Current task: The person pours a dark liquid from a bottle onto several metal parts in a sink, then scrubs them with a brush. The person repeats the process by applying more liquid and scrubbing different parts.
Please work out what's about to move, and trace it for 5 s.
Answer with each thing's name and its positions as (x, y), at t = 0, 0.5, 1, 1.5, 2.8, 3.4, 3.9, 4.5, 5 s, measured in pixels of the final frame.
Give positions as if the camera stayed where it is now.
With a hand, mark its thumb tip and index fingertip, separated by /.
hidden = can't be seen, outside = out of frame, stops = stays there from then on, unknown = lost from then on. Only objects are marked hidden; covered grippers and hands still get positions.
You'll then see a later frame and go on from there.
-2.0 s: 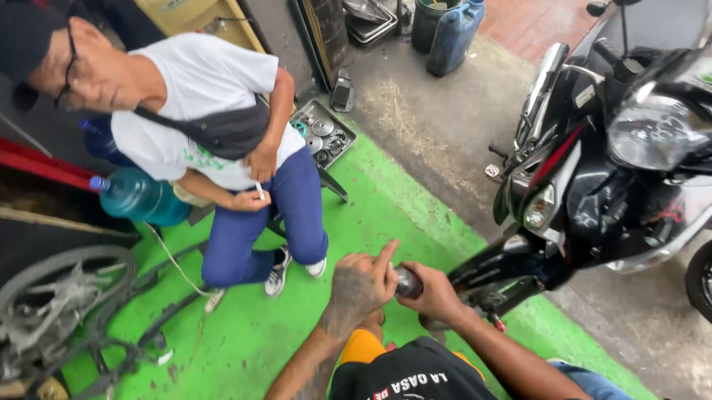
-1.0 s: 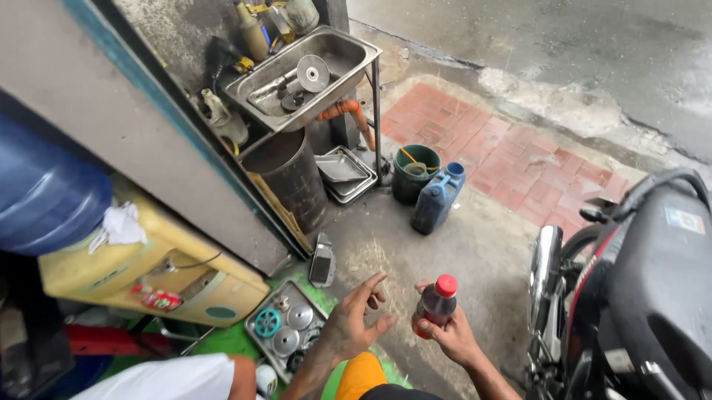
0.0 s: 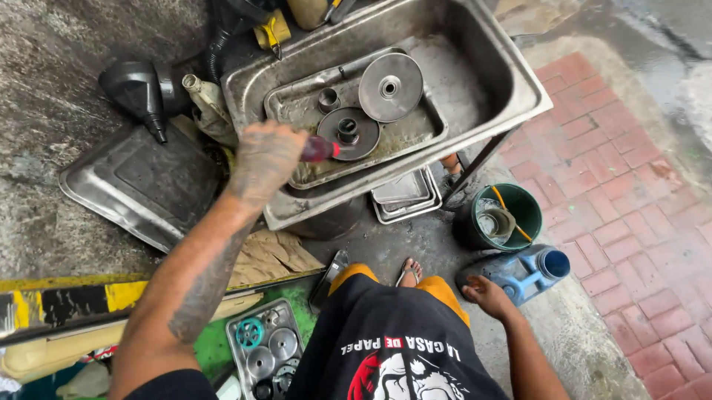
red-capped plastic bottle of dark liquid: (307, 148) (324, 97) (355, 92) (321, 69) (360, 53) (367, 71) (319, 124) (334, 142) (327, 96)
left hand: (293, 161)/(297, 152) (308, 97)/(306, 99) (345, 97)/(340, 72) (306, 79)/(304, 61) (339, 63)/(345, 45) (344, 82)/(352, 62) (298, 127)/(297, 124) (311, 145)/(311, 141) (306, 96)/(297, 93)
right hand: (461, 290)/(463, 279) (489, 293)/(490, 297) (481, 76)/(479, 73) (373, 62)/(376, 63) (462, 82)/(454, 72) (458, 86)/(450, 81) (455, 87)/(448, 84) (455, 92)/(448, 89) (457, 93)/(449, 89)

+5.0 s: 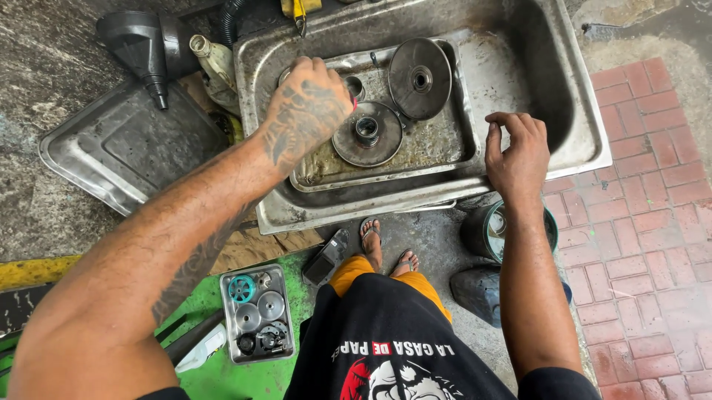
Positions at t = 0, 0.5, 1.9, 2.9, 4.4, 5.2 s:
red-capped plastic bottle of dark liquid: (343, 102) (354, 146) (360, 130) (321, 133) (454, 23) (490, 41)
left hand: (317, 98)/(308, 94) (329, 140)/(327, 136) (335, 135)/(335, 126) (294, 140)/(290, 135) (356, 50)/(345, 13) outside
right hand: (496, 128)/(488, 120) (493, 125)/(486, 122) (492, 126)/(485, 122) (490, 125)/(484, 122) outside (492, 36)/(526, 9)

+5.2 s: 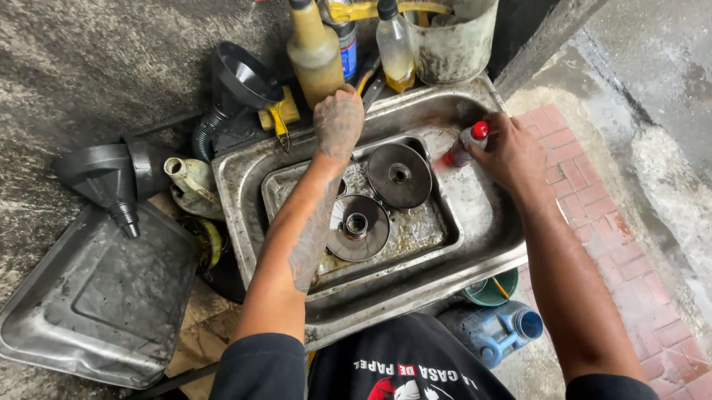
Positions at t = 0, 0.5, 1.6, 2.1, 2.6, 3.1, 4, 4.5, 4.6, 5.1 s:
yellow-handled cleaning brush: (366, 76) (369, 65) (335, 185) (372, 205) hidden hidden hidden hidden hidden hidden
left hand: (356, 102)/(349, 103) (356, 96)/(363, 99) (322, 173)/(317, 167) (376, 216)/(378, 211) (368, 204)/(368, 199) (347, 234)/(335, 232) (344, 256)/(341, 250) (340, 242)/(327, 242) (330, 233)/(321, 237) (329, 238)/(324, 237)
right hand: (465, 146)/(488, 123) (494, 185)/(514, 160) (353, 269)/(347, 230) (359, 262)/(355, 229) (363, 258)/(352, 236) (362, 251)/(351, 230) (360, 234)/(356, 218) (349, 235)/(358, 218) (345, 238)/(357, 219) (352, 243)/(356, 216)

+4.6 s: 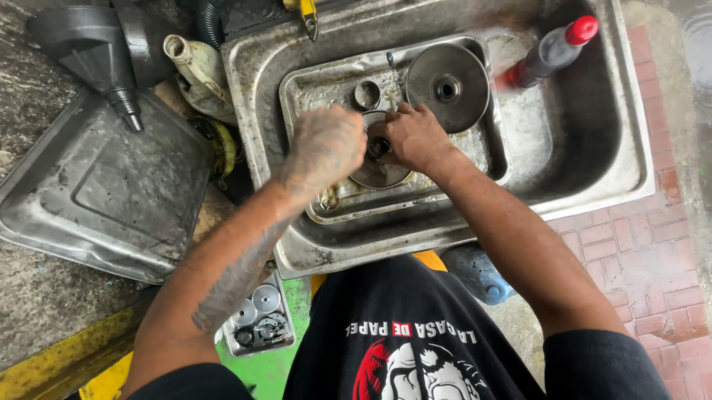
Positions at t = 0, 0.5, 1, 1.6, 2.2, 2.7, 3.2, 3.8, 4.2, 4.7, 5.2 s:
yellow-handled cleaning brush: hidden hidden hidden hidden hidden hidden hidden hidden (371, 117) (410, 152) (356, 137)
metal pulley disc with raised hub: (378, 149) (380, 148) (379, 145) (377, 144) (377, 146) (377, 142) (381, 144) (380, 136) (377, 142) (386, 114) (394, 115)
left hand: (359, 151)/(348, 155) (358, 156)/(352, 154) (352, 154)/(350, 151) (375, 193)/(380, 188) (346, 173)/(357, 178) (380, 196)/(383, 188) (367, 203)/(366, 194) (397, 161)/(392, 157) (374, 124)/(383, 118) (390, 166)/(402, 166) (363, 146)/(370, 134)
right hand: (373, 159)/(390, 139) (381, 167)/(390, 135) (386, 157)/(379, 131) (379, 158)/(392, 133) (384, 155)/(388, 137) (383, 155)/(382, 135) (409, 126)/(415, 124) (417, 122)/(416, 117) (400, 122)/(401, 114) (390, 107)/(389, 103) (399, 107)/(397, 100)

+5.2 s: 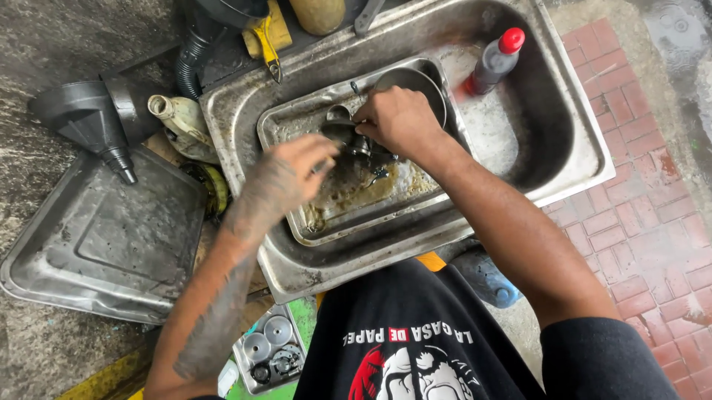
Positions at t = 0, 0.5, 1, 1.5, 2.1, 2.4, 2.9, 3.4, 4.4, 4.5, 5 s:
yellow-handled cleaning brush: (324, 162) (312, 155) (356, 174) (319, 168) (351, 179) (367, 184) hidden hidden (358, 150) (363, 172) (336, 168)
metal pulley disc with raised hub: (355, 138) (367, 141) (398, 142) (356, 145) (348, 149) (350, 149) (350, 145) (348, 145) (419, 154) (404, 151) (359, 145)
left hand: (331, 169)/(336, 158) (316, 165)/(323, 155) (355, 178)/(368, 166) (321, 173)/(330, 162) (355, 191)/(364, 187) (354, 188)/(371, 172) (347, 184)/(357, 169) (355, 179)/(363, 174) (352, 163)/(361, 147) (366, 177)/(371, 169) (321, 180)/(337, 167)
right hand: (362, 130)/(359, 124) (391, 141)/(389, 127) (401, 111)/(420, 116) (367, 133)/(369, 127) (358, 142)/(363, 136) (360, 144)/(364, 138) (359, 144)/(364, 140) (356, 142)/(363, 139) (419, 133)/(424, 131) (406, 132)/(409, 129) (372, 137)/(375, 131)

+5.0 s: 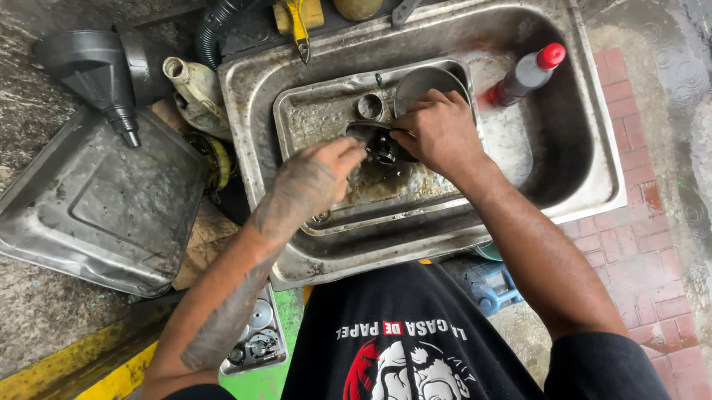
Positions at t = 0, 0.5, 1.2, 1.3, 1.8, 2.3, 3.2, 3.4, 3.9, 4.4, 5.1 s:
yellow-handled cleaning brush: (356, 162) (355, 161) (357, 156) (357, 155) (358, 151) (333, 114) (360, 163) (378, 170) (354, 166) (364, 168) (378, 155)
metal pulley disc with raised hub: (380, 142) (377, 143) (372, 147) (376, 149) (388, 153) (391, 147) (396, 144) (386, 144) (386, 146) (392, 148) (406, 158)
left hand: (339, 173)/(356, 161) (352, 169)/(365, 157) (371, 193)/(385, 180) (362, 182)/(376, 170) (356, 161)/(367, 149) (332, 118)/(337, 112) (363, 180)/(368, 174) (380, 183)/(392, 170) (347, 175)/(359, 161) (356, 177)/(367, 161) (374, 170)/(387, 158)
right hand: (395, 136)/(398, 130) (392, 140)/(391, 132) (389, 145)/(390, 137) (387, 144)/(390, 137) (400, 147)/(392, 88) (409, 158)/(408, 93) (404, 126)/(408, 119) (399, 136)/(402, 126) (400, 139)/(402, 129) (412, 145)/(414, 136) (409, 159)/(407, 133)

